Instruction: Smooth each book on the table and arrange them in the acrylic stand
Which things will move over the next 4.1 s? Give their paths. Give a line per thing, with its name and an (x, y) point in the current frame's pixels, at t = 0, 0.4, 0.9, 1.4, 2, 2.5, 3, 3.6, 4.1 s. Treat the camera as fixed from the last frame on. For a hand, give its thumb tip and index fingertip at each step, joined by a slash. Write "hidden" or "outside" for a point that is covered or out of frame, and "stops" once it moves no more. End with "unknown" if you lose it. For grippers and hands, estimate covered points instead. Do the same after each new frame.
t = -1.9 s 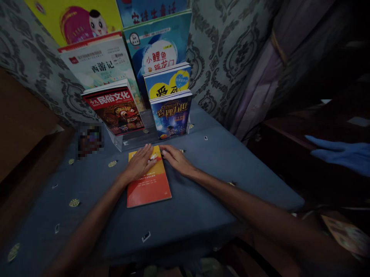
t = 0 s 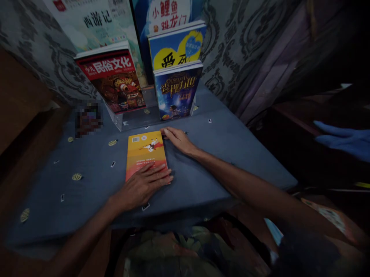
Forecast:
orange and yellow paperback book: (147, 160) (146, 154) (146, 155) (148, 155) (148, 154) (142, 162) (130, 166) stops
left hand: (157, 186)/(175, 180) (159, 177)/(174, 171) (150, 157)/(152, 142) (136, 152)/(136, 138) (136, 152)/(137, 141) (134, 149)/(134, 139) (128, 149)/(135, 140) stops
right hand: (162, 129)/(157, 133) (162, 131)/(155, 134) (155, 140)/(149, 140) (126, 134)/(126, 130) (142, 138)/(139, 134) (155, 135)/(152, 134) (137, 135)/(132, 134) (140, 142)/(136, 140) (157, 160)/(148, 158)

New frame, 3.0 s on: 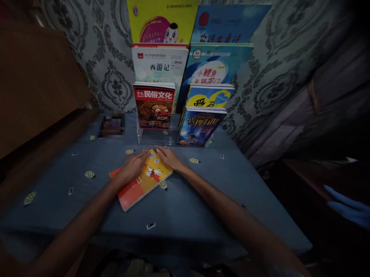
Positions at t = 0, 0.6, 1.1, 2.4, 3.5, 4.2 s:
orange and yellow paperback book: (140, 177) (140, 178) (140, 178) (143, 165) (142, 162) (144, 162)
left hand: (144, 160)/(151, 154) (143, 161)/(151, 153) (144, 160)/(151, 153) (136, 148)/(139, 146) (118, 190)/(120, 179) (144, 191)/(150, 191)
right hand: (156, 150)/(151, 148) (160, 158)/(154, 154) (173, 179)/(164, 174) (150, 155)/(144, 151) (153, 165)/(145, 161) (154, 163)/(144, 161)

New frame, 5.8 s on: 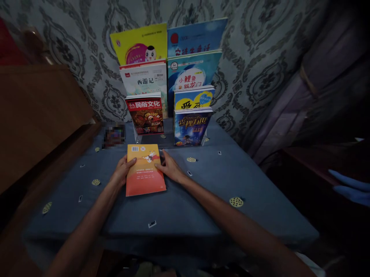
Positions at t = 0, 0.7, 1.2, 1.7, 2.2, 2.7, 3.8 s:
orange and yellow paperback book: (145, 168) (143, 172) (143, 181) stops
left hand: (139, 159)/(137, 155) (130, 182)/(136, 171) (129, 195)/(138, 182) (127, 194)/(138, 182) (118, 196)/(137, 185) (143, 173)/(142, 161) (157, 197)/(161, 180)
right hand: (154, 165)/(158, 151) (159, 170)/(150, 169) (141, 177)/(130, 177) (140, 165)/(140, 156) (152, 162)/(152, 154) (154, 161)/(152, 154) (159, 160)/(154, 153)

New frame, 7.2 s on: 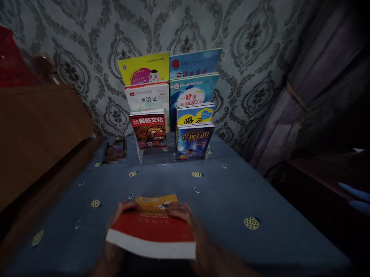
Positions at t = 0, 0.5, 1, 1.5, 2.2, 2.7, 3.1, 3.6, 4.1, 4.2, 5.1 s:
orange and yellow paperback book: (153, 225) (147, 175) (146, 137) (146, 138) (148, 138) (151, 137) (147, 136) (153, 144) stops
left hand: (134, 214)/(136, 209) (121, 175)/(134, 164) (129, 131)/(138, 134) stops
right hand: (174, 240)/(168, 215) (171, 178)/(164, 165) (161, 133)/(159, 134) (161, 133)/(158, 136) (162, 131)/(160, 136) (164, 128)/(161, 134) (160, 140)/(161, 144) (164, 146)/(167, 146) stops

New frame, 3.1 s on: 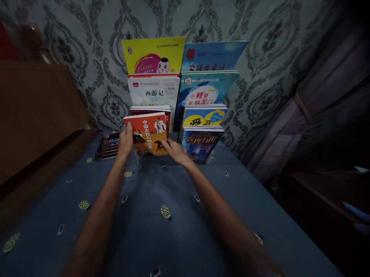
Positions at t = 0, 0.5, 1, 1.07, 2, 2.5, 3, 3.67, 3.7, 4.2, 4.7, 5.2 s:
orange and yellow paperback book: (147, 135) (153, 144) stops
glossy black book: (109, 144) (109, 144) (109, 144) (109, 144) (109, 144) (109, 144) (109, 144) (110, 146) (110, 146) (110, 145) (110, 148) (110, 171)
left hand: (129, 123)/(138, 128) (136, 130)/(137, 136) (136, 133)/(138, 137) (136, 133)/(138, 137) (136, 134)/(137, 136) (133, 133)/(135, 132) (129, 134)/(131, 132) (117, 152)/(116, 150) (117, 152)/(117, 150) (124, 152)/(123, 147) (120, 157)/(118, 156) (115, 159)/(115, 152)
right hand: (162, 141)/(161, 144) (165, 146)/(168, 147) (167, 145)/(168, 145) (167, 145)/(167, 144) (168, 145)/(167, 145) (167, 145)/(168, 146) (167, 146)/(168, 148) (157, 156)/(161, 161) (156, 157)/(160, 162) (148, 172)/(152, 172) (148, 174)/(151, 174) (145, 175)/(148, 176)

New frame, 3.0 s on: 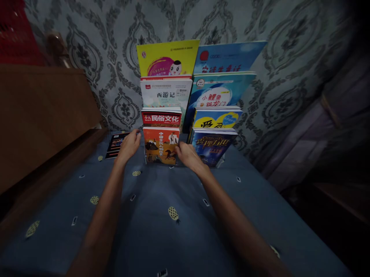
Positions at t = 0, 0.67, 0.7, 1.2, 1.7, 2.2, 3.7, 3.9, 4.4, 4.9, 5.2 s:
glossy black book: (117, 144) (120, 145) (120, 145) (120, 145) (120, 148) (119, 169) (138, 215) (141, 216) (159, 220) (196, 224) (199, 224)
left hand: (139, 134)/(141, 133) (126, 151)/(125, 149) (126, 151)/(126, 149) (133, 151)/(131, 147) (129, 156)/(127, 156) (125, 158)/(124, 152) (129, 186)/(133, 173) (131, 187)/(135, 175) (147, 190)/(152, 178) (179, 194)/(184, 181) (182, 191)/(184, 181)
right hand: (176, 147)/(177, 150) (166, 157)/(170, 162) (165, 158)/(168, 163) (157, 172)/(160, 173) (156, 174)/(159, 175) (154, 175)/(156, 176) (138, 196)/(138, 180) (142, 197)/(142, 182) (161, 200)/(157, 185) (205, 192)/(200, 181) (242, 188)/(242, 180)

